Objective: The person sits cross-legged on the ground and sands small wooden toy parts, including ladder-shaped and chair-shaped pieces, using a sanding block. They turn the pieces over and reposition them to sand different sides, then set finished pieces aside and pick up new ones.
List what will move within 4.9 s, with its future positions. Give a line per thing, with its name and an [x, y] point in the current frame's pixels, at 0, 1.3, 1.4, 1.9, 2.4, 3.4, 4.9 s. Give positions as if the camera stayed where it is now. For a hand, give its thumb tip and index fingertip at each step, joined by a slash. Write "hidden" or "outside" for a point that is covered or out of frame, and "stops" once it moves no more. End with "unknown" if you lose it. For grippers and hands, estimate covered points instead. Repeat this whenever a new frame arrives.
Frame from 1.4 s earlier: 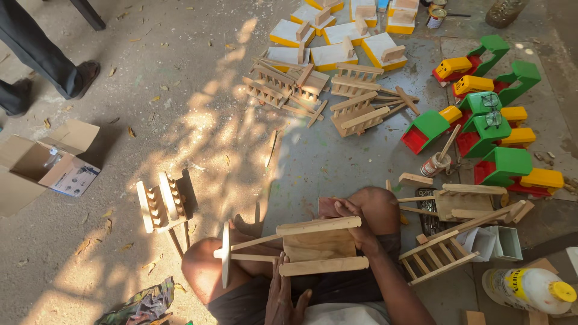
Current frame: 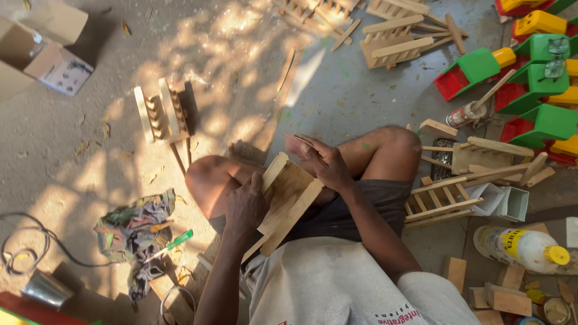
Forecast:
wooden toy cart with ladder sides: [287, 199] [268, 214] [267, 210] [266, 209] [275, 213] [277, 217] [275, 223]
reddish sanding block: [298, 145] [269, 177] [271, 158] [262, 158] [271, 161] [279, 172] [282, 184]
left hand: [273, 187]/[260, 184] [258, 195]/[242, 183] [259, 195]/[243, 184] [260, 195]/[245, 186] [266, 197]/[254, 187] [270, 206]/[259, 193] [269, 206]/[258, 195]
right hand: [304, 148]/[297, 136] [272, 183]/[269, 162] [275, 173]/[269, 153] [273, 174]/[262, 155] [272, 170]/[261, 157] [280, 182]/[268, 167] [286, 192]/[282, 176]

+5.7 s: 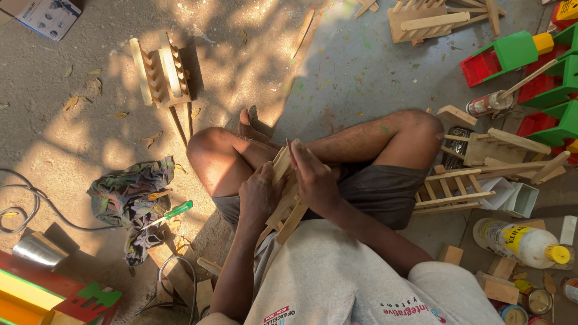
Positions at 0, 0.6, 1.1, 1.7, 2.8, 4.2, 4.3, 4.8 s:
reddish sanding block: [292, 151] [290, 167] [287, 171] [288, 174] [289, 169] [273, 188] [291, 156] [294, 151]
left hand: [285, 178]/[273, 170] [281, 184]/[274, 169] [277, 200]/[275, 171] [278, 199]/[277, 172] [279, 203]/[274, 170] [264, 209]/[271, 178] [268, 207]/[273, 175] [271, 195]/[266, 171]
right hand: [299, 164]/[299, 141] [296, 180]/[281, 161] [297, 174]/[282, 161] [305, 177]/[284, 166] [298, 178]/[283, 165] [280, 195]/[265, 190] [292, 173]/[278, 162] [301, 159]/[289, 149]

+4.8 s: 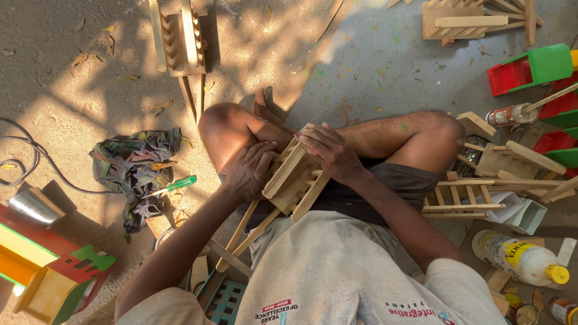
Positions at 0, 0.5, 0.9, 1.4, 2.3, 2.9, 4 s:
wooden toy cart with ladder sides: [294, 176] [297, 181] [300, 180] [300, 181] [309, 179] [302, 185] [310, 173]
reddish sanding block: [307, 137] [313, 145] [316, 143] [317, 147] [334, 133] [298, 174] [292, 196]
left hand: [277, 179]/[276, 154] [274, 176]/[270, 170] [277, 179]/[271, 172] [279, 180]/[272, 173] stops
right hand: [313, 147]/[303, 134] [305, 158]/[298, 154] [311, 159]/[304, 151] [314, 160]/[305, 155] [330, 140]/[324, 134] [298, 184]/[285, 183] [298, 212]/[280, 206]

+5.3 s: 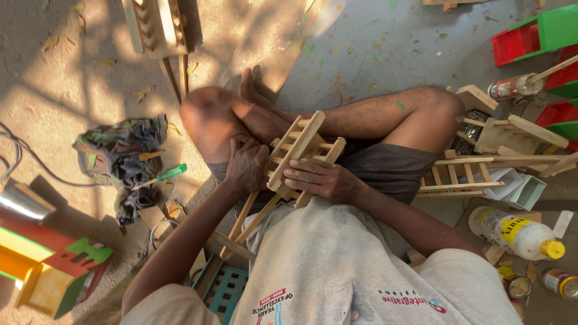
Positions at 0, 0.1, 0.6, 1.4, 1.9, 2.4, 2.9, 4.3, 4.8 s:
reddish sanding block: [298, 173] [312, 167] [321, 116] [337, 120] [320, 114] [321, 117] [320, 115] [311, 136] [322, 141]
left hand: [276, 173]/[263, 160] [273, 170]/[263, 159] [279, 171]/[275, 141] [281, 176]/[283, 140] [278, 174]/[283, 140] [280, 175]/[284, 140] [279, 176]/[283, 140] [279, 174]/[269, 138] [291, 185]/[272, 164]
right hand: [304, 188]/[289, 181] [312, 177]/[300, 167] [323, 123]/[321, 106] [333, 130]/[337, 110] [326, 120]/[323, 106] [325, 119]/[320, 111] [324, 121]/[319, 110] [306, 150]/[301, 139] [321, 154]/[309, 147]

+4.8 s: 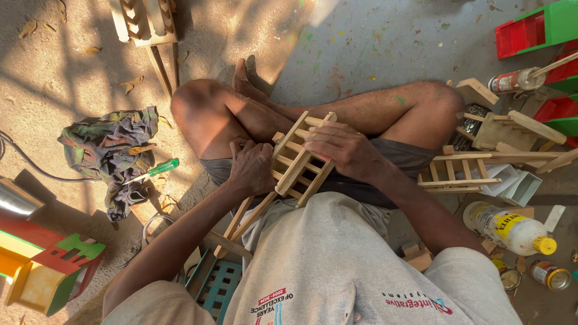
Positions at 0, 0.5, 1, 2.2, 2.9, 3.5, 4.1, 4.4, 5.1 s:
wooden toy cart with ladder sides: [300, 161] [306, 156] [304, 156] [299, 153] [293, 140] [299, 142] [299, 140] [297, 140] [297, 136]
reddish sanding block: [318, 139] [310, 162] [325, 142] [350, 111] [330, 127] [338, 121] [305, 174] [325, 143] [319, 150]
left hand: [286, 183]/[266, 160] [283, 180]/[271, 158] [284, 180]/[271, 158] [280, 173]/[268, 146] [281, 160]/[268, 129] [284, 159]/[272, 128] stops
right hand: [316, 152]/[304, 146] [313, 172]/[300, 167] [327, 155]/[312, 149] [352, 116]/[350, 101] [326, 146]/[317, 133] [335, 140]/[324, 128] [313, 176]/[299, 170] [327, 155]/[314, 146] [322, 161]/[308, 154]

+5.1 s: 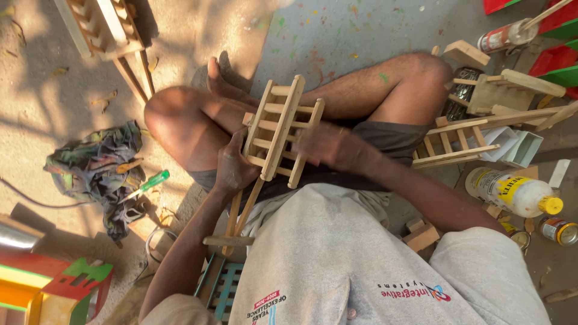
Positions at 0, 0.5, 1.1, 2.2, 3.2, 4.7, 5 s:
wooden toy cart with ladder sides: [280, 132] [271, 122] [239, 91] [230, 91] [230, 83] [205, 18] outside
reddish sanding block: [305, 143] [325, 91] [283, 108] [270, 93] [275, 115] [294, 103] [298, 99]
left hand: [270, 154]/[253, 126] [259, 150]/[239, 121] [231, 117]/[195, 93] [225, 113]/[190, 96] [224, 103]/[185, 86] [203, 41]/[179, 24] [207, 26]/[198, 19]
right hand: [310, 154]/[295, 149] [322, 99]/[321, 78] [276, 123]/[281, 94] [266, 110]/[269, 80] [271, 130]/[275, 99] [302, 111]/[291, 93] [305, 106]/[294, 88]

